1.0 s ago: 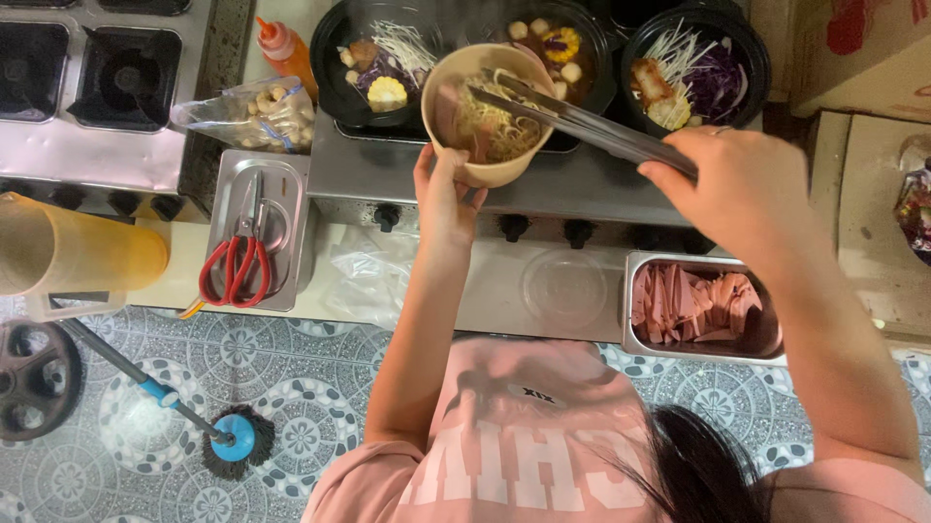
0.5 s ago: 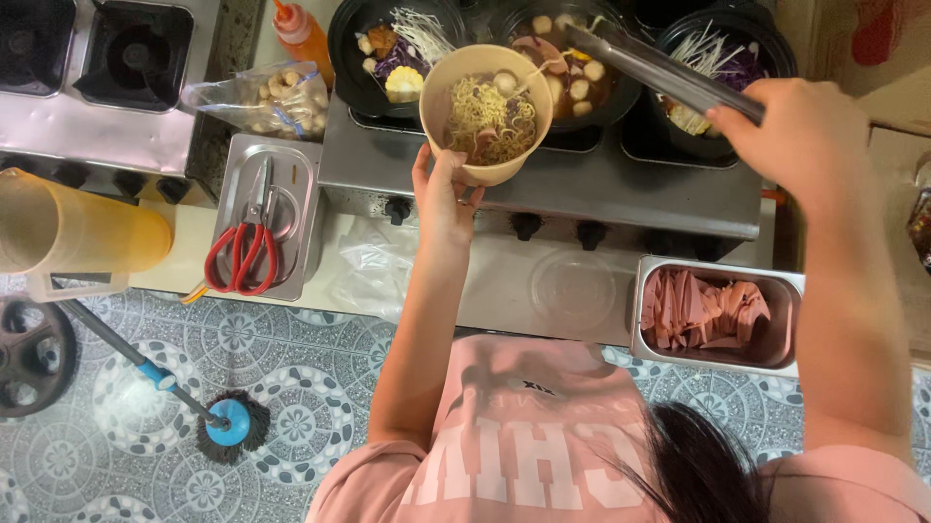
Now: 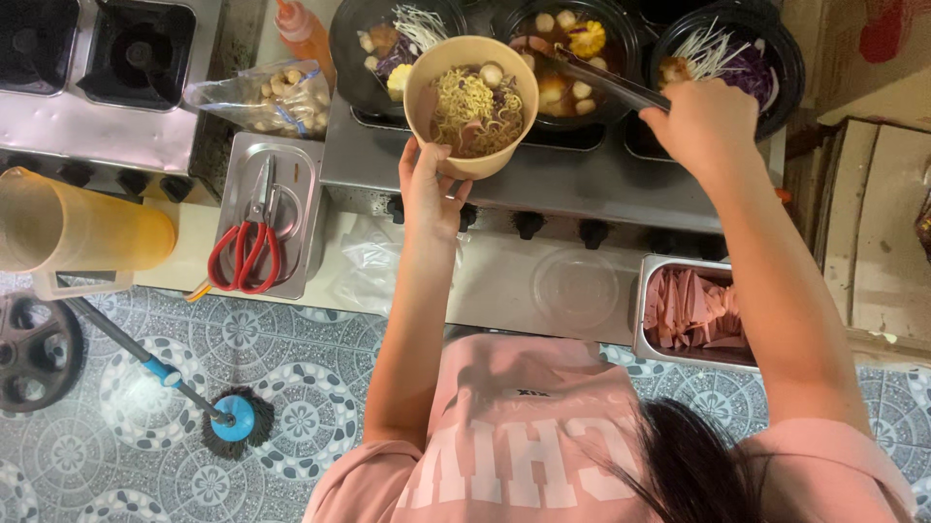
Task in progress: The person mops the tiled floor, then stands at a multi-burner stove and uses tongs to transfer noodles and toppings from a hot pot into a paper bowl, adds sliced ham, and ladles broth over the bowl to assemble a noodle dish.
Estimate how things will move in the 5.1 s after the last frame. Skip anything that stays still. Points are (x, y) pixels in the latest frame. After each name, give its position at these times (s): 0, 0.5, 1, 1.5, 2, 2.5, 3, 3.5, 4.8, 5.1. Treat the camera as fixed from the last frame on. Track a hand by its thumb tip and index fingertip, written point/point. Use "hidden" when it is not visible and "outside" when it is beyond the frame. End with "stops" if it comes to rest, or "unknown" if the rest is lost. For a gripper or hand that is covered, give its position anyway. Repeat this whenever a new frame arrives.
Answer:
brown paper bowl of noodles: (471, 106) (478, 110) (498, 103) (500, 123) (487, 130) (481, 124) (489, 116) (498, 109) (481, 125) (473, 130)
metal tongs: (611, 81) (648, 75) (617, 134) (693, 62) (693, 70) (650, 93) (671, 77) (673, 72) (731, 25) (642, 72)
pink ham slice: (535, 46) (546, 3) (484, 108) (491, 125) (482, 133) (477, 127) (483, 119) (493, 108) (482, 130) (476, 138)
left hand: (443, 149)/(417, 136) (450, 148)/(420, 137) (463, 152)/(442, 139) (461, 170)/(434, 161) (449, 176)/(424, 167) (445, 172)/(420, 162) (458, 164)/(434, 155) (474, 151)/(443, 146) (457, 167)/(430, 162) (450, 175)/(423, 169)
right hand: (645, 117)/(667, 106) (697, 123)/(713, 118) (681, 176)/(709, 159) (763, 115)/(785, 109) (735, 103)/(777, 98) (683, 121)/(727, 119) (721, 113)/(750, 113) (739, 132)/(769, 131) (775, 76)/(811, 56) (679, 111)/(725, 102)

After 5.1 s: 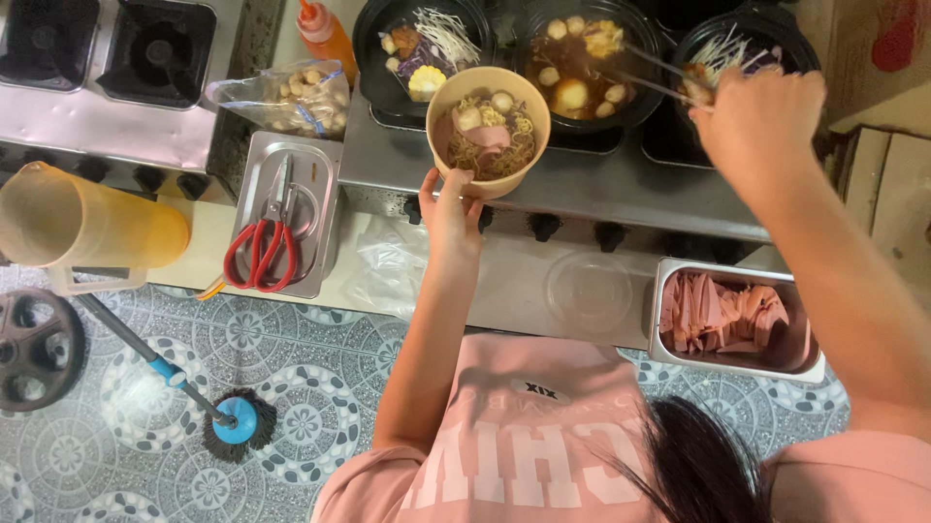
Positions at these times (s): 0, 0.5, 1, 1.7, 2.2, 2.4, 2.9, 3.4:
brown paper bowl of noodles: (489, 131) (503, 134) (511, 122) (514, 112) (520, 123) (518, 124) (492, 136) (483, 142)
metal tongs: (658, 76) (641, 72) (663, 71) (689, 74) (644, 129) (682, 103) (703, 104) (662, 103)
yellow corn cob piece: (602, 38) (597, 34) (601, 36) (580, 7) (494, 117) (485, 113) (463, 129) (454, 137)
pink ham slice: (492, 138) (504, 141) (511, 129) (514, 117) (519, 134) (515, 136) (493, 148) (485, 154)
left hand: (466, 174)/(437, 169) (476, 177)/(447, 169) (484, 167)/(453, 157) (490, 156)/(455, 148) (491, 167)/(462, 157) (488, 168)/(458, 158) (466, 182)/(438, 172) (460, 190)/(431, 181)
right hand: (695, 113)/(740, 105) (683, 112)/(713, 97) (697, 105)/(727, 105) (743, 145)/(799, 156) (722, 172)/(760, 164) (773, 152)/(794, 152) (755, 127)/(803, 109) (698, 106)/(727, 135)

